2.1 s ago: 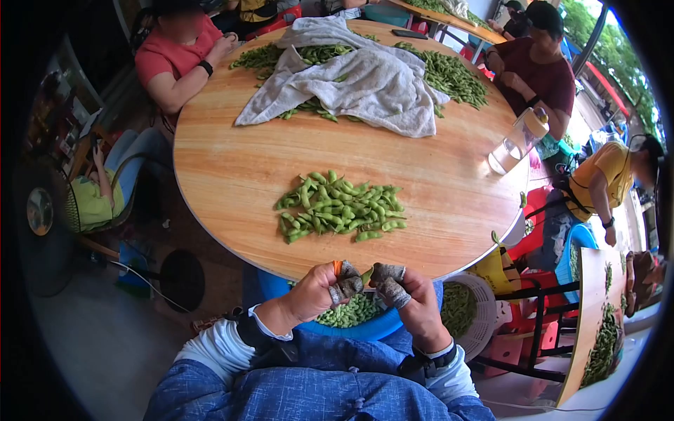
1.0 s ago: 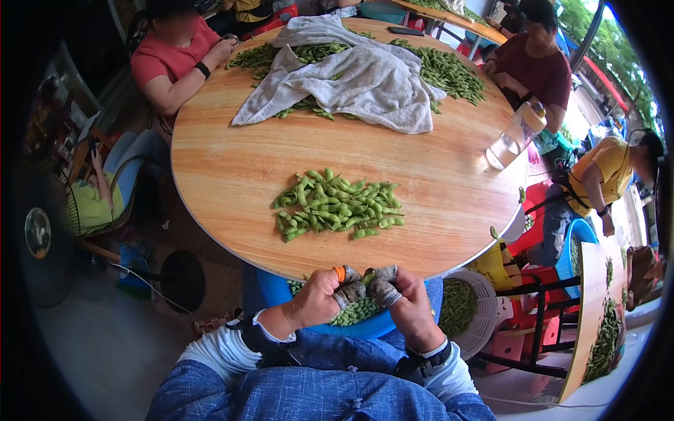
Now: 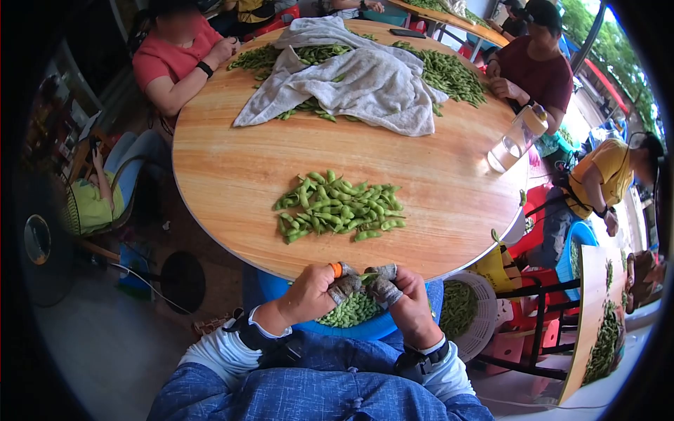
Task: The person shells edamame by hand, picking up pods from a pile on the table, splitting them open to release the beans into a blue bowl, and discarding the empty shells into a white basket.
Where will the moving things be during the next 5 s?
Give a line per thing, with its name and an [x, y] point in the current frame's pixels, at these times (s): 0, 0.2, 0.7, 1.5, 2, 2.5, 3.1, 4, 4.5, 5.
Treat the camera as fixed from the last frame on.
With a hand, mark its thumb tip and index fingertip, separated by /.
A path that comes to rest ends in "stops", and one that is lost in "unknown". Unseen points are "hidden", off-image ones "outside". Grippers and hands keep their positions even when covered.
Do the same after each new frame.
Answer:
green edamame pod: [365, 277] [364, 278] [358, 278] [366, 282] [359, 276] [356, 278] [350, 278] [359, 282] [351, 277] [425, 264]
left hand: [356, 283]/[357, 277] [354, 282]/[357, 276] [355, 279]/[363, 272] [357, 290]/[362, 289] [358, 289]/[357, 278] [344, 285]/[346, 271] [343, 268]/[347, 273] [355, 278]/[352, 284] [349, 265]/[355, 265] [358, 304]/[367, 296]
right hand: [377, 281]/[368, 275] [371, 286]/[367, 280] [374, 292]/[372, 282] [379, 285]/[367, 275] [374, 277]/[366, 271] [373, 278]/[361, 273] [358, 289]/[355, 278] [368, 285]/[362, 271] [365, 281]/[367, 272] [430, 267]/[437, 256]

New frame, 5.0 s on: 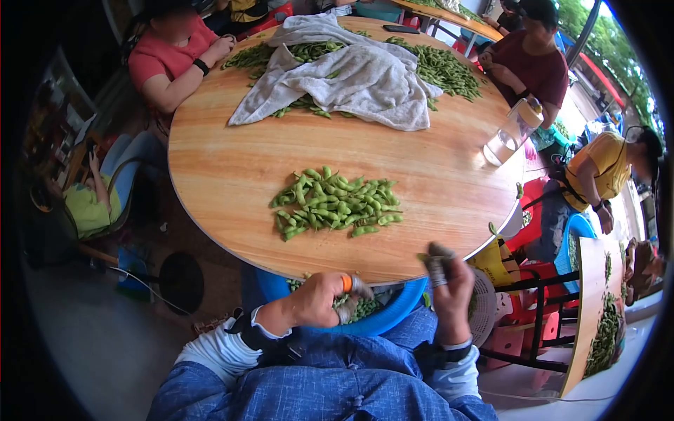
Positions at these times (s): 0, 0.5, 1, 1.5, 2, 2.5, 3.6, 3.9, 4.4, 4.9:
green edamame pod: [423, 258] [491, 231] stops
green edamame pod: [364, 229] [364, 229] [364, 230] [372, 255] [368, 280] [367, 276] [354, 284] [351, 281] [450, 250] [450, 250]
green edamame pod: hidden hidden hidden hidden hidden hidden hidden hidden [319, 222] [360, 263]
left hand: [357, 300]/[366, 291] [323, 233]/[326, 224] [357, 238]/[355, 227] [364, 261]/[364, 263] [359, 285]/[360, 286] [356, 286]/[358, 271] [347, 285]/[348, 284] [341, 284]/[349, 276] [321, 220]/[318, 214] [343, 261]/[350, 257]
right hand: [428, 261]/[434, 250] [385, 274]/[386, 259] [405, 264]/[405, 250] [404, 276]/[398, 263] [381, 283]/[371, 276] [382, 275]/[373, 269] [365, 297]/[361, 289] [371, 290]/[367, 281] [423, 272]/[426, 253] [373, 280]/[372, 261]

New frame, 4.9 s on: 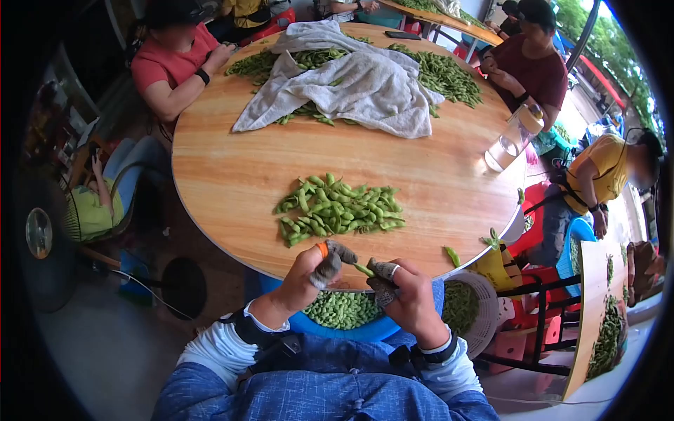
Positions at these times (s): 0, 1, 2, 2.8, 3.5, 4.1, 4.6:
green edamame pod: [363, 269] [373, 277] [368, 279] [362, 287] [450, 253] [454, 257] [454, 257]
green edamame pod: hidden hidden hidden hidden [292, 234] [343, 266] [351, 277]
left hand: [346, 267]/[354, 263] [361, 285]/[363, 293] [361, 288]/[359, 292] [357, 290]/[355, 290] [294, 242]/[284, 235] [333, 269]/[336, 275] [338, 278]/[340, 283]
right hand: [376, 285]/[375, 267] [391, 280]/[376, 273] [382, 285]/[372, 275] [369, 291]/[362, 290] [451, 266]/[457, 257] [358, 279]/[349, 274] [361, 284]/[354, 279]

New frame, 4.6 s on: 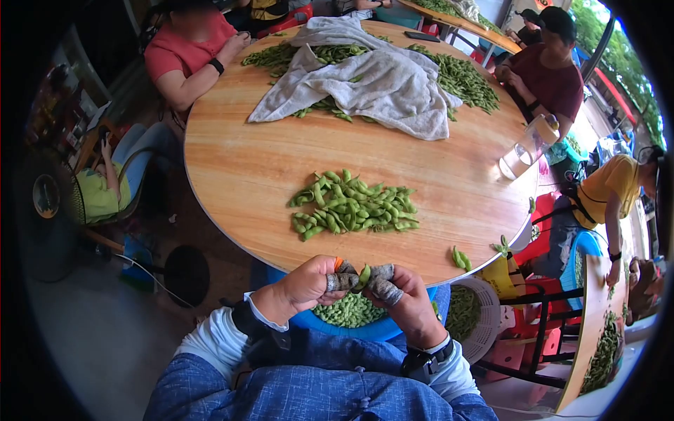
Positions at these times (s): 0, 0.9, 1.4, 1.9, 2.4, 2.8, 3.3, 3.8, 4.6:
green edamame pod: [364, 276] [369, 276] [369, 275] [367, 280] [362, 279] [456, 248] [451, 208] stops
left hand: [353, 276]/[353, 281] [354, 294]/[368, 273] [350, 292]/[362, 275] [358, 284]/[360, 282] [350, 282]/[359, 277] [363, 312]/[376, 297] [362, 314]/[366, 295] [336, 301]/[336, 288] [300, 224]/[297, 216]
right hand: [375, 283]/[368, 278] [377, 286]/[372, 280] [378, 284]/[372, 278] [373, 290]/[371, 285] [368, 291]/[368, 282] [462, 254]/[468, 241] [410, 254]/[411, 243] [414, 263]/[416, 252] unknown

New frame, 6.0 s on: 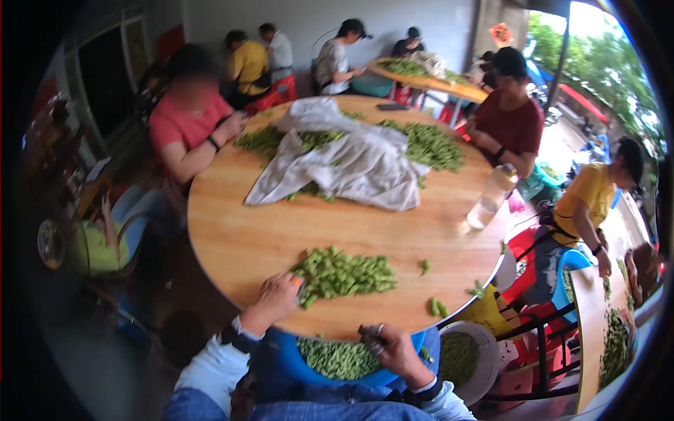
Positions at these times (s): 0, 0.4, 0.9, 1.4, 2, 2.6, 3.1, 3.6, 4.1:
green edamame pod: hidden [295, 283] [345, 330] [350, 335] [357, 329] [356, 327] [358, 332] [356, 332] [348, 335]
left hand: [297, 292]/[295, 288] [295, 284]/[294, 280] [340, 330]/[343, 337] [344, 334]/[347, 340] [346, 339]/[346, 328] [340, 322]/[342, 342] [349, 332]/[353, 339] [350, 330]/[352, 330] [343, 339]/[350, 335]
right hand: [365, 341]/[363, 333] [363, 337]/[361, 328] [362, 331]/[353, 326] [366, 334]/[358, 332] [371, 326]/[363, 323] [371, 329]/[358, 322] [368, 336]/[361, 332] [369, 334]/[366, 331] [357, 346]/[356, 342]

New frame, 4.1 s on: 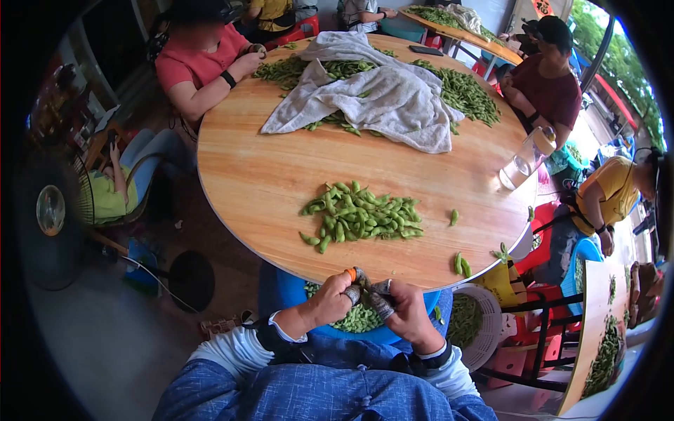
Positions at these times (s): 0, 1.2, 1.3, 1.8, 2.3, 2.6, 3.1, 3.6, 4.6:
green edamame pod: [365, 287] [455, 258] stops
green edamame pod: [310, 239] [368, 275] [370, 276] [374, 274] [380, 274] [379, 278] [373, 280] [437, 275] hidden
green edamame pod: [323, 244] [323, 244] [323, 244] [323, 244] [323, 244] [323, 244] [323, 244] [323, 244] [337, 239]
left hand: [359, 291]/[368, 286] [359, 275]/[357, 267] [360, 276]/[357, 267] [360, 275]/[357, 268] [353, 291]/[368, 271] [371, 279]/[372, 278] [364, 289]/[365, 286] [360, 302]/[369, 296] [323, 248]/[316, 239]
right hand: [375, 301]/[374, 296] [378, 280]/[368, 273] [379, 281]/[369, 274] [379, 282]/[371, 274] [384, 281]/[379, 275] [386, 287]/[382, 279] [378, 292]/[375, 286] [445, 274]/[441, 271] [503, 271]/[507, 264]

